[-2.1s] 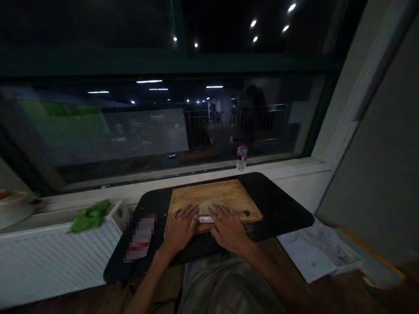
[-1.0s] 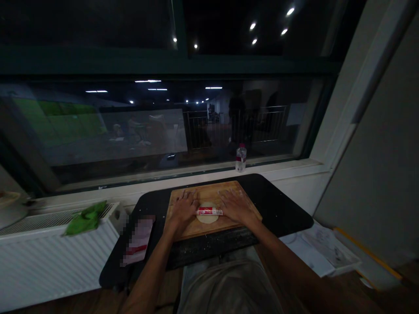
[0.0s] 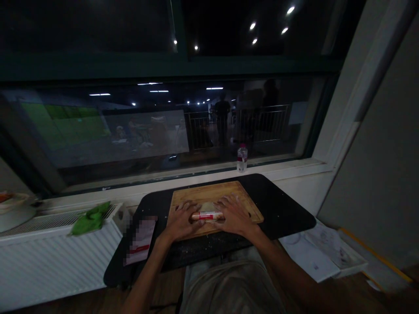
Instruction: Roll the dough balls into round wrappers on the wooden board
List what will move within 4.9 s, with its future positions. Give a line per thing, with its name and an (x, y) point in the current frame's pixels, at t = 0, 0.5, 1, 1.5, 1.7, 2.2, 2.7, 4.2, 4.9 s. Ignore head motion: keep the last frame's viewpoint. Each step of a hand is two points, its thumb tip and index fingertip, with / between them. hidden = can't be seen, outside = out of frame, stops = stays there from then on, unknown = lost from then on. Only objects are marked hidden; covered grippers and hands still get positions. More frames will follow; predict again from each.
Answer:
left hand: (202, 220)/(201, 206) (203, 220)/(201, 206) (204, 220)/(202, 207) (204, 219)/(201, 209) (202, 220)/(203, 207) (202, 221)/(202, 206) (202, 221)/(202, 206) (200, 214)/(201, 204) (196, 209)/(197, 199)
right hand: (211, 223)/(212, 204) (209, 221)/(210, 207) (207, 221)/(210, 210) (210, 221)/(207, 210) (213, 218)/(206, 209) (211, 221)/(207, 210) (211, 220)/(206, 209) (205, 220)/(206, 205) (222, 210)/(219, 200)

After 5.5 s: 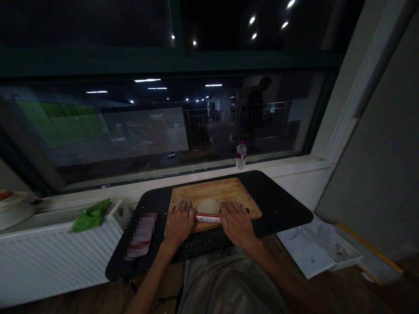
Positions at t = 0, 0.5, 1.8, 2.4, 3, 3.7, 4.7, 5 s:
wooden rolling pin with red and white label: (208, 218) (207, 213) (208, 214) (217, 188) (213, 192) stops
left hand: (191, 211)/(193, 203) (193, 203)/(192, 195) (193, 207)/(195, 198) (220, 212)/(213, 198) (201, 219)/(206, 198) (208, 216)/(202, 194) (215, 211)/(205, 197) (215, 209)/(207, 199)
right hand: (222, 214)/(219, 203) (221, 202)/(219, 195) (217, 219)/(213, 210) (228, 194)/(226, 189) (223, 198)/(221, 194) stops

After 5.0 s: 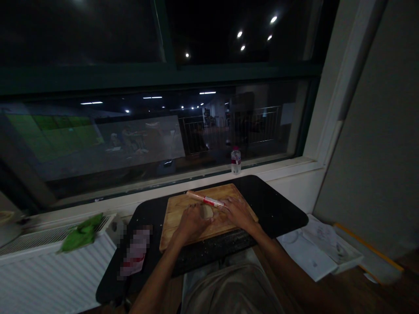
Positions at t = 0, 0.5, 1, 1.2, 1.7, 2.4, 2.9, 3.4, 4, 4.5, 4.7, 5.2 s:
wooden rolling pin with red and white label: (210, 201) (210, 201) (210, 201) (210, 202) (208, 202) (201, 209) (201, 209) (202, 211) (203, 216) (204, 218) (204, 219) (203, 216)
left hand: (211, 217)/(203, 207) (209, 218)/(206, 206) (209, 219)/(206, 211) (209, 219)/(205, 208) (207, 222)/(204, 208) (185, 208)/(189, 201) (185, 209)/(188, 202) (184, 211)/(188, 209) (185, 215)/(187, 211) (186, 221)/(187, 215) (186, 224)/(187, 218) (186, 215)/(188, 210)

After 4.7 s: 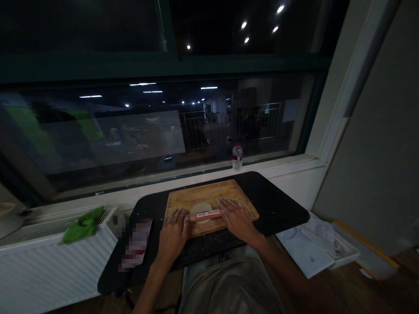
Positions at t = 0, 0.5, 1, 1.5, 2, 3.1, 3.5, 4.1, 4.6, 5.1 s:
wooden rolling pin with red and white label: (205, 215) (204, 211) (202, 205) (203, 206) (203, 209) (203, 204) (204, 210) (203, 209) (204, 206) (203, 211)
left hand: (186, 218)/(188, 213) (187, 210)/(188, 205) (185, 202)/(188, 194) (185, 202)/(188, 199) (187, 201)/(188, 203) (187, 204)/(189, 201) (190, 202)/(190, 205) stops
right hand: (221, 211)/(216, 202) (218, 201)/(215, 195) (214, 192)/(212, 186) (217, 197)/(215, 193) (217, 203)/(217, 197) (215, 193)/(213, 187) (216, 204)/(217, 198) (217, 201)/(217, 196) (216, 195)/(217, 194) (215, 211)/(216, 201)

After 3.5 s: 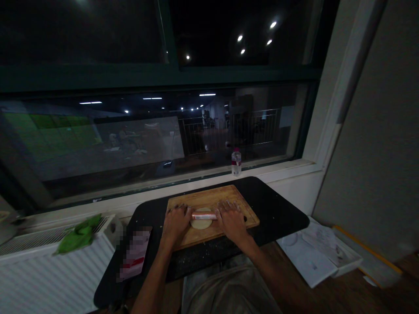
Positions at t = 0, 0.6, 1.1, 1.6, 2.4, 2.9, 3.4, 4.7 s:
right hand: (216, 209)/(217, 204) (217, 206)/(217, 201) (216, 201)/(217, 199) (215, 217)/(216, 207) (217, 214)/(217, 205) (216, 200)/(217, 199) (218, 210)/(218, 206) (218, 208)/(215, 201)

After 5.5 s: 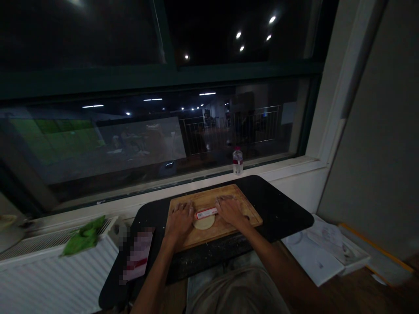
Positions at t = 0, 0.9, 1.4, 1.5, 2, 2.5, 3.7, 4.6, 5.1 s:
right hand: (218, 201)/(218, 203) (216, 203)/(217, 205) (215, 199)/(216, 202) (216, 200)/(216, 202) (217, 206)/(216, 205) (219, 214)/(215, 206) (217, 201)/(218, 203) (218, 199)/(219, 202) (220, 203)/(221, 204)

